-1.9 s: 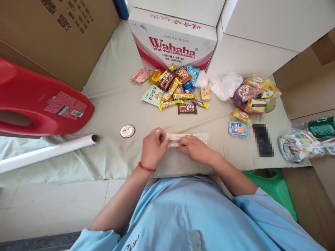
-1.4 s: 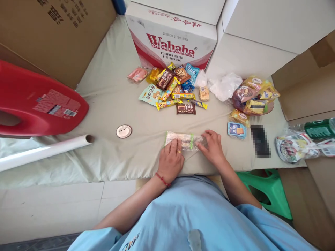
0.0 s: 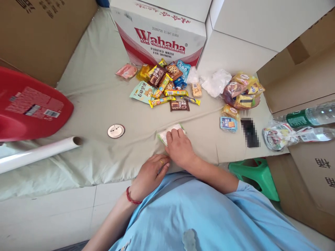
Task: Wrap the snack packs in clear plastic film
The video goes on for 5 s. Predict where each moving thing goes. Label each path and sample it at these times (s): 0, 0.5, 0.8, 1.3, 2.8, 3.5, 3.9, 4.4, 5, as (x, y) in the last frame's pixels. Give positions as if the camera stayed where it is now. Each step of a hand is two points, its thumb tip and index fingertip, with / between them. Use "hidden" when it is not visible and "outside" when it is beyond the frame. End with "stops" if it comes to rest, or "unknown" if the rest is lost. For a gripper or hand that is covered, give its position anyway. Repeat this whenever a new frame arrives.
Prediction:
green-edged cracker pack: (170, 134) (213, 114) stops
bag of yellow and purple snacks: (242, 91) (242, 91) (242, 91) (246, 90) (261, 70) stops
clear plastic film sheet: hidden hidden hidden hidden hidden (221, 83) (237, 88) (193, 134) (176, 147)
left hand: (168, 163)/(172, 162) (168, 161)/(171, 162) (166, 161)/(169, 160) (160, 155)/(161, 157) unknown
right hand: (168, 141)/(167, 135) (218, 107)/(214, 108) (218, 107)/(214, 108) (235, 106)/(234, 107) (245, 74)/(246, 71) (218, 93)/(215, 93) (241, 90)/(242, 94) (200, 134)/(202, 134) (249, 121)/(249, 125)

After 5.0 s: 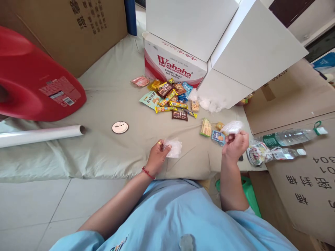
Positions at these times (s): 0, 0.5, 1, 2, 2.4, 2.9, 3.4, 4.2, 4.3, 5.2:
clear plastic film sheet: (173, 149) (177, 130) (180, 129) (177, 121) (176, 124) (178, 127) (175, 124) (184, 123) (184, 124) (186, 129)
left hand: (172, 145)/(168, 146) (177, 133)/(169, 134) (177, 128)/(174, 131) (167, 123)/(162, 123) (176, 128)/(173, 131) (175, 129)/(170, 129) (163, 120)/(160, 121) (166, 120)/(163, 124) (162, 120)/(157, 124) (170, 139)/(163, 131)
right hand: (234, 132)/(234, 135) (201, 124)/(200, 122) (187, 131)/(184, 130) (187, 124)/(187, 128) (177, 132)/(178, 134) (188, 124)/(190, 122) (190, 126)/(190, 128) (196, 129)/(196, 129) (201, 131)/(201, 131) (192, 120)/(192, 123)

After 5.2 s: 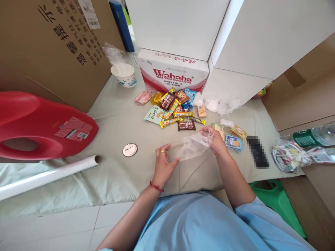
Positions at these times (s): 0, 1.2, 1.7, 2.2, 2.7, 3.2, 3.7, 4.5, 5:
clear plastic film sheet: (194, 146) (189, 146) (182, 154) stops
brown cookie snack pack: (178, 109) (178, 109) (178, 109) (191, 106) (180, 147) (179, 149) stops
dark blue snack pack: (187, 106) (187, 106) (187, 106) (187, 106) (187, 106) (187, 106) (185, 109) (182, 149) (179, 149)
left hand: (179, 156)/(171, 147) (173, 146)/(173, 136) (168, 152)/(168, 139) stops
right hand: (200, 132)/(201, 133) (205, 141)/(208, 146) (192, 112)/(192, 115) (190, 108)/(192, 109) (189, 149)/(181, 147) (185, 144)/(182, 140) (189, 106)/(192, 103) (191, 146)/(192, 147) (181, 155)/(176, 145)

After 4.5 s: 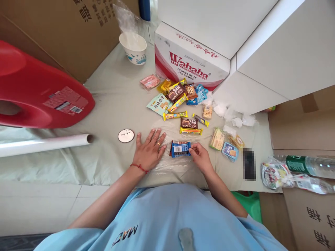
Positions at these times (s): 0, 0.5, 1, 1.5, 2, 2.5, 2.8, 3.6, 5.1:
clear plastic film sheet: (179, 153) (179, 153) (179, 153) (174, 156) (175, 153) (174, 150) (175, 149) (175, 148) (175, 151)
brown cookie snack pack: (179, 147) (179, 147) (179, 147) (179, 147) (179, 147) (179, 147) (176, 165) hidden hidden
dark blue snack pack: (181, 149) (177, 147) (172, 153) (178, 157) (178, 157) (178, 157) (177, 155) (181, 156) (176, 155)
left hand: (165, 145)/(167, 133) (165, 146)/(167, 134) (162, 151)/(164, 138) (150, 180)/(153, 175) (147, 163)/(148, 163) (160, 155)/(163, 147) (174, 151)/(176, 147) (180, 163)/(184, 152) (147, 142)/(143, 133)
right hand: (189, 146)/(190, 147) (177, 153)/(174, 142) (177, 159)/(171, 148) (194, 176)/(192, 172) (198, 167)/(196, 169) (195, 156)/(195, 159) (196, 161)/(195, 164) (182, 185)/(181, 175) (197, 151)/(194, 151)

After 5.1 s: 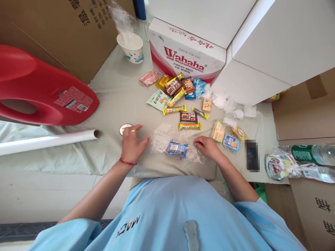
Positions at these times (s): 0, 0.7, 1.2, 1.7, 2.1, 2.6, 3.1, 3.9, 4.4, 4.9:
clear plastic film sheet: (175, 144) (176, 144) (178, 147) (181, 146) (180, 146) (168, 146) (170, 150) (187, 152) (187, 151) (171, 150)
dark blue snack pack: (177, 149) (181, 150) (181, 152) (181, 152) (180, 152) (177, 149) (177, 152) (184, 152) (184, 150) (172, 150)
yellow snack bar: (189, 126) (189, 126) (189, 126) (192, 112) (193, 114) stops
left hand: (147, 135)/(143, 128) (178, 151)/(184, 149) (179, 156)/(186, 153) (181, 156)/(186, 154) (179, 157)/(185, 153) (177, 155)/(180, 153) (150, 136)/(147, 132) (182, 162)/(192, 155) (185, 161)/(190, 155) (167, 156)/(169, 152)
right hand: (197, 143)/(194, 143) (199, 160)/(197, 158) (210, 153)/(204, 152) (194, 115)/(194, 109) (185, 137)/(186, 135) (182, 161)/(181, 163) (180, 164)/(177, 164) (196, 162)/(192, 165) (195, 155)/(195, 156) (175, 144)/(173, 145)

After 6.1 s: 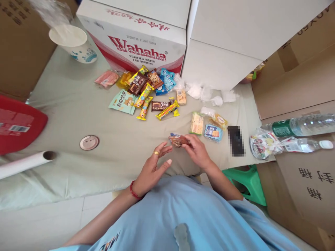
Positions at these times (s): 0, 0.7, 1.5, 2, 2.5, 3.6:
clear plastic film sheet: (177, 140) (229, 111) stops
brown cookie snack pack: (178, 142) (230, 111) stops
dark blue snack pack: (175, 137) (228, 112) stops
crumpled clear plastic film: hidden hidden (190, 89) (198, 85) (204, 89) (171, 146)
left hand: (170, 159)/(167, 144) (144, 159)/(143, 157) (143, 161)/(145, 158) (142, 162)/(146, 159) (142, 159)/(146, 157) (78, 81)/(75, 79)
right hand: (184, 145)/(181, 137) (231, 98)/(234, 95) (193, 100)/(194, 89) (207, 80)/(207, 79) (213, 82)/(212, 84) (179, 139)/(177, 140)

